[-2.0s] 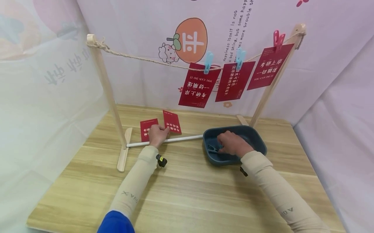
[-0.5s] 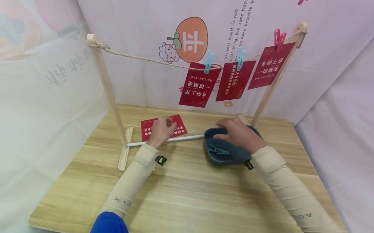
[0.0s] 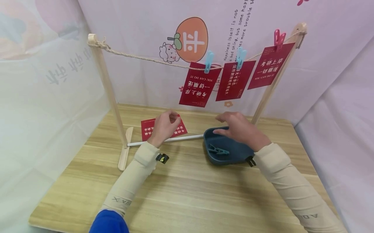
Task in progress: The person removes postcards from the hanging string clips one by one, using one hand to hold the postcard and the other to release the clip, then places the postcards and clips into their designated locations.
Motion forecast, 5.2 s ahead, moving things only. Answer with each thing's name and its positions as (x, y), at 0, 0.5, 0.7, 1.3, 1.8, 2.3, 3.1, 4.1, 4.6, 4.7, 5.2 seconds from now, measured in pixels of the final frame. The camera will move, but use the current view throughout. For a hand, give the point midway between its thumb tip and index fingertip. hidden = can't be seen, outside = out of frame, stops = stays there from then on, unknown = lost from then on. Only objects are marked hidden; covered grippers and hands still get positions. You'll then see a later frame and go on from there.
left hand: (183, 117) (185, 112) (185, 109) (186, 106) (187, 101) (188, 102) (190, 105) stops
right hand: (219, 127) (219, 124) (219, 123) (220, 119) (220, 117) (220, 113) (219, 99) (215, 73) (212, 63) (211, 62) (209, 59)

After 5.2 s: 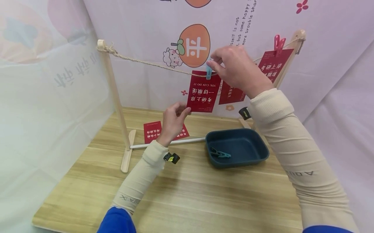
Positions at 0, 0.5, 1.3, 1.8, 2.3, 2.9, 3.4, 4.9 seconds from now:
red "You can do it" postcard: (204, 91) (204, 91) (207, 91) (207, 91) (204, 92) (201, 93) (200, 93) (197, 96)
light blue clothespin: (209, 70) (209, 69) (211, 68) (213, 64) (214, 63) (215, 67) (216, 78) (220, 102)
right hand: (211, 63) (210, 61) (214, 59) (218, 54) (220, 53) (219, 60) (220, 74) (223, 108)

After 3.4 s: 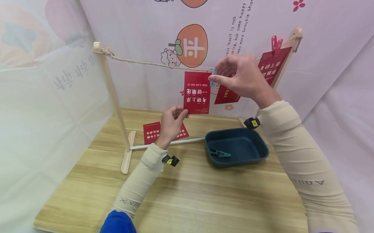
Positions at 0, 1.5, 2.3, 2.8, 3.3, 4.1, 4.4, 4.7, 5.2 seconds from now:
red "You can do it" postcard: (198, 93) (195, 96) (192, 99) (191, 102) (190, 105) (191, 110) (191, 111) (191, 113) (191, 115)
light blue clothespin: (213, 78) (217, 102) (222, 119) (223, 127) (224, 132) (225, 138) (226, 140) (227, 142) (227, 145)
left hand: (191, 110) (190, 112) (188, 114) (187, 116) (187, 118) (187, 121) (187, 122) (188, 124) (189, 126)
right hand: (217, 74) (221, 108) (224, 123) (225, 130) (225, 135) (227, 141) (228, 143) (229, 145) (229, 149)

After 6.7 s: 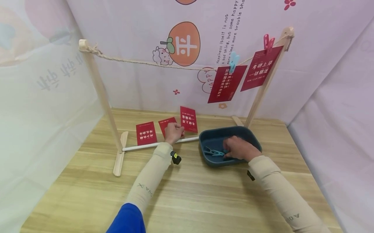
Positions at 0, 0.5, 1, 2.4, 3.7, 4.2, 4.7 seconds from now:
red "You can do it" postcard: (188, 119) (189, 120) (191, 121) (198, 131) stops
left hand: (188, 128) (190, 128) (191, 129) (187, 126) (198, 117) (202, 115) (206, 113)
right hand: (228, 154) (229, 155) (228, 156) (224, 140) (229, 128) (232, 126) (235, 123)

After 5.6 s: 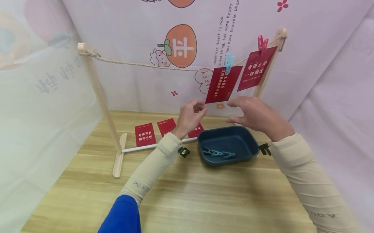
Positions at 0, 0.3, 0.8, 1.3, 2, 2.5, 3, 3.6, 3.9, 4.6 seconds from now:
right hand: (230, 115) (231, 107) (234, 90) (237, 74) (234, 60) (233, 58) (233, 58) (234, 57) (236, 54) (241, 53)

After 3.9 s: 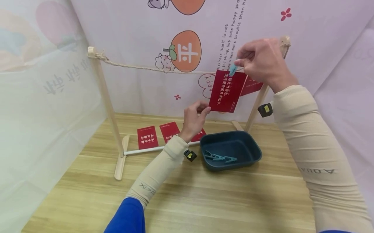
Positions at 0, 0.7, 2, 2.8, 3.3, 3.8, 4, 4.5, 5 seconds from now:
red postcard with vertical text: (227, 91) (224, 95) (206, 103) (196, 110) (192, 116) (187, 121) (185, 123) (177, 128) (169, 134)
light blue clothespin: (233, 69) (237, 67) (233, 109) (234, 129) (235, 135) (236, 139) (236, 140) (235, 143) (234, 146)
left hand: (215, 107) (212, 111) (197, 118) (189, 124) (185, 130) (180, 135) (178, 136) (170, 141) (161, 149)
right hand: (239, 60) (244, 59) (235, 113) (237, 131) (237, 137) (237, 141) (238, 142) (237, 145) (236, 149)

